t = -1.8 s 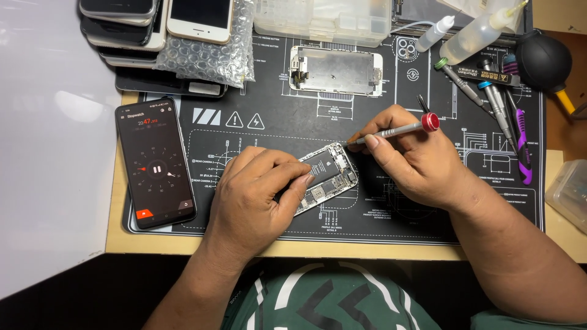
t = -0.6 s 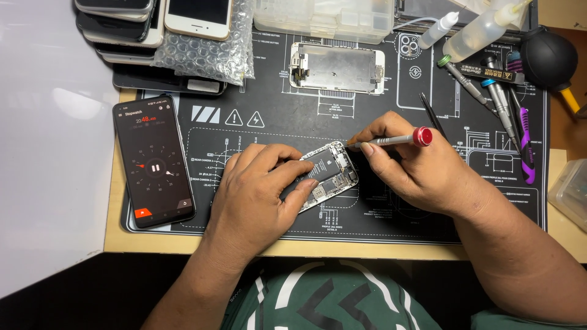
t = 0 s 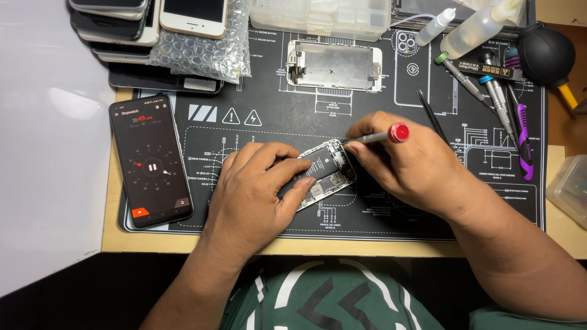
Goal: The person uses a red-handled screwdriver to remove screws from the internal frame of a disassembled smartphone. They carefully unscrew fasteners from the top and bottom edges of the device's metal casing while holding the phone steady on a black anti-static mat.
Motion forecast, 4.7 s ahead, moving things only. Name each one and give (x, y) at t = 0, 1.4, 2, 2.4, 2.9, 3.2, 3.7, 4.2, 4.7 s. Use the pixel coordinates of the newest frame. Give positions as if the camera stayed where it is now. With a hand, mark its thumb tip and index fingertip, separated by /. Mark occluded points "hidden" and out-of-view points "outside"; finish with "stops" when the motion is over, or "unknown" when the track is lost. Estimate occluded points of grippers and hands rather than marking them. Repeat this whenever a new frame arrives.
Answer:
red-capped precision screwdriver: (374, 138) (353, 116) (375, 111) (393, 125) (391, 123) (384, 120) (382, 119) (386, 119) (389, 118)
left hand: (311, 180)/(307, 165) (311, 181)/(307, 166) (310, 181)/(306, 165) (311, 182)/(307, 165) (311, 181)/(306, 166) (311, 181)/(306, 166) (311, 181)/(306, 166) (310, 181)/(303, 170) (319, 202)/(312, 137)
right hand: (354, 149)/(354, 136) (341, 129)/(365, 83) (359, 124)/(401, 65) (375, 140)/(406, 81) (373, 139)/(403, 80) (366, 135)/(393, 77) (364, 133)/(388, 78) (367, 134)/(398, 76) (370, 133)/(401, 75)

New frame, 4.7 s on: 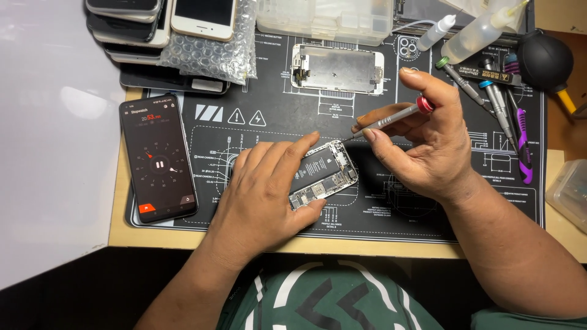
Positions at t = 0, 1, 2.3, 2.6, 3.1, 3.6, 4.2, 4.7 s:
red-capped precision screwdriver: (390, 119) (417, 112) (406, 110) (412, 109) (414, 112) (410, 118) (400, 129) (388, 135)
opened smartphone body with exposed battery: (314, 176) (325, 155) (325, 154) (325, 154) (325, 154) (324, 154) (325, 155) (318, 160)
left hand: (321, 201)/(316, 137) (333, 180)/(328, 125) (335, 181)/(327, 125) (335, 180)/(327, 125) (334, 178)/(325, 122) (332, 178)/(324, 121) (311, 150)/(322, 121) (284, 131)/(310, 107)
right hand: (372, 134)/(403, 78) (395, 133)/(428, 70) (390, 129)/(421, 67) (393, 128)/(430, 66) (393, 130)/(429, 69) (392, 136)/(421, 75) (383, 148)/(412, 86) (371, 158)/(402, 96)

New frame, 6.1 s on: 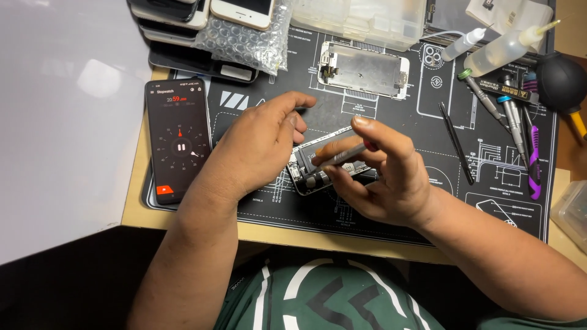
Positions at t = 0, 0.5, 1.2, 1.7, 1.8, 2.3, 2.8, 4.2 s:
red-capped precision screwdriver: (343, 157) (338, 179) (332, 183) (330, 188) (330, 190) (327, 198) hidden hidden
left hand: (287, 117)/(314, 107) (311, 146)/(319, 112) stops
right hand: (333, 168)/(360, 126) (329, 188)/(348, 158) (330, 190)/(341, 160) (327, 198)/(336, 170) (326, 199)/(336, 171) (318, 206)/(306, 200) (319, 206)/(303, 196) (315, 210)/(300, 199)

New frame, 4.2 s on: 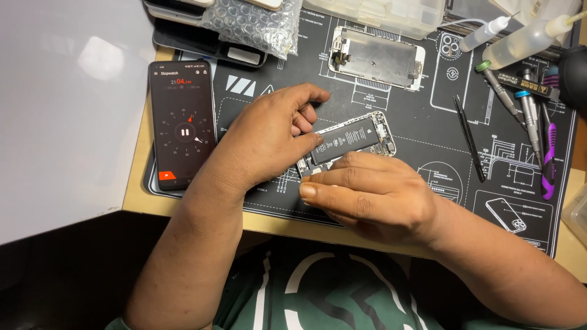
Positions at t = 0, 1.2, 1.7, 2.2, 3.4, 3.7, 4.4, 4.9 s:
red-capped precision screwdriver: hidden (468, 87) (473, 69) (502, 54) (473, 120) (470, 121) (480, 127) (458, 130)
opened smartphone body with exposed battery: (345, 148) (351, 141) (354, 137) (340, 149) (350, 135) (355, 130) (365, 131) (365, 130)
left hand: (317, 138)/(329, 102) (345, 139)/(323, 48) (347, 137)/(324, 88) (329, 180)/(323, 102) (338, 160)/(330, 91) (333, 157)/(325, 59) (317, 152)/(323, 60) (306, 147)/(326, 61)
right hand: (321, 202)/(307, 189) (472, 92)/(470, 88) (480, 79)/(480, 87) (478, 71)/(482, 61) (444, 128)/(454, 118) (444, 125)/(455, 119) (454, 127)/(464, 121) (428, 133)/(441, 123)

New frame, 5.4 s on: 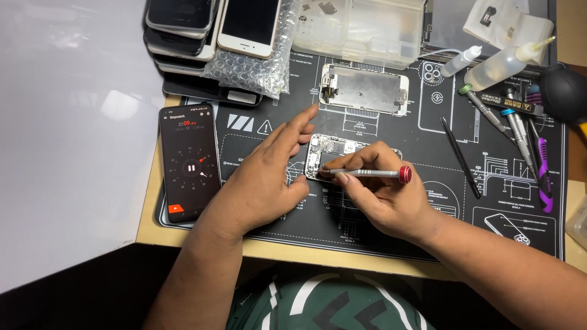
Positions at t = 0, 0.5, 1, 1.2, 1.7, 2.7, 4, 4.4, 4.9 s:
left hand: (301, 180)/(315, 107) (297, 178)/(318, 109) (304, 174)/(316, 109) (307, 174)/(314, 108) (306, 170)/(314, 106) (307, 170)/(313, 109) (305, 170)/(314, 111) (306, 171)/(314, 110) (313, 181)/(325, 140)

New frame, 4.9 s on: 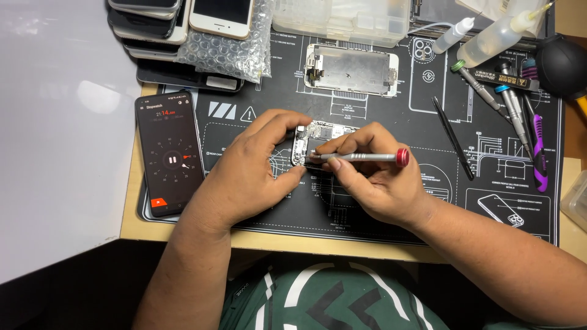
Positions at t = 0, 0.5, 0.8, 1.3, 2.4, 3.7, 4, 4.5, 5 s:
red-capped precision screwdriver: (360, 157) (364, 148) (363, 150) (360, 152) (349, 160) hidden hidden (303, 154) (300, 142)
left hand: (300, 168)/(310, 125) (303, 154)/(304, 152) (301, 157)/(299, 157) (302, 157)/(298, 157) (286, 150)/(302, 132) (284, 152)/(302, 134) (284, 152)/(301, 135) (284, 152)/(303, 132) (290, 154)/(299, 140)
right hand: (333, 163)/(343, 156) (337, 155)/(349, 148) (336, 157)/(346, 150) (335, 159)/(344, 152) (323, 167)/(334, 161) (296, 163)/(294, 138) (298, 161)/(292, 135) (297, 161)/(296, 127) (305, 142)/(298, 119)

